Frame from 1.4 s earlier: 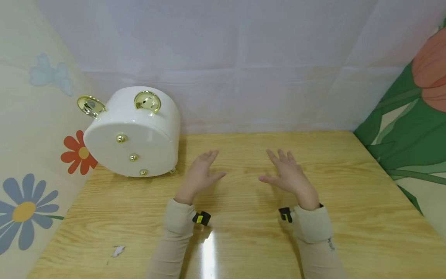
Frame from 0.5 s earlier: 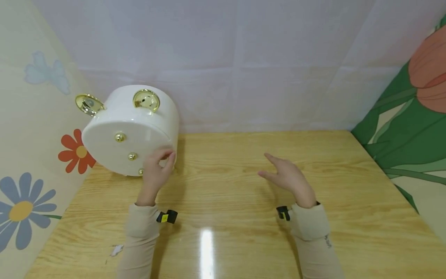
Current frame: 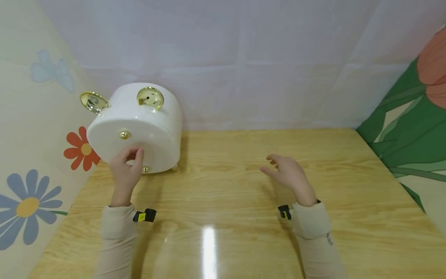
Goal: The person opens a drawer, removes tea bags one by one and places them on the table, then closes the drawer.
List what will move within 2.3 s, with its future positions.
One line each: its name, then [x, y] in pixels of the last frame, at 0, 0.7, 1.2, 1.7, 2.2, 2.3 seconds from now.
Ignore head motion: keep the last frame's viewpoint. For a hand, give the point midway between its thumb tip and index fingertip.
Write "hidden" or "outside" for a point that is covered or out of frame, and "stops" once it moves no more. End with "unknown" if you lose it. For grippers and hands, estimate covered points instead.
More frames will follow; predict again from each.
left hand: [150, 151] [108, 152] [95, 147] [109, 141] stops

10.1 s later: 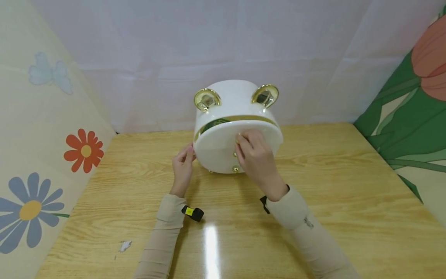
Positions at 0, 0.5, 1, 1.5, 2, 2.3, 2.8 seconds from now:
white arched drawer with gold knob: [238, 137] [239, 141] [241, 145] [241, 149] [242, 151] [241, 153] [242, 155]
right hand: [246, 139] [247, 145] [248, 152] [249, 156] [250, 161] [250, 164] [251, 168]

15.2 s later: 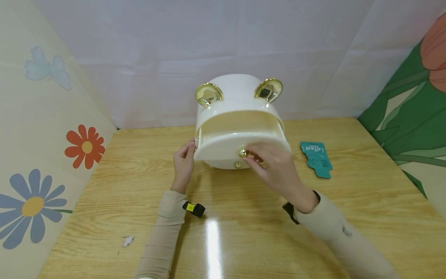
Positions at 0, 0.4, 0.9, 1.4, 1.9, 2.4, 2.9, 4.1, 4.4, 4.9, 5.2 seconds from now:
white arched drawer with gold knob: [242, 144] [241, 140] [240, 134] [240, 130] stops
white rectangular drawer with gold knob: [233, 160] [233, 160] [233, 160] [233, 160] [233, 160] [233, 160] [237, 149] [238, 151] [238, 152] [238, 154] [238, 156]
right hand: [254, 155] [253, 146] [251, 137] [250, 132] [250, 131] [249, 146] [246, 151] [247, 154] [248, 156] [249, 160] [249, 161]

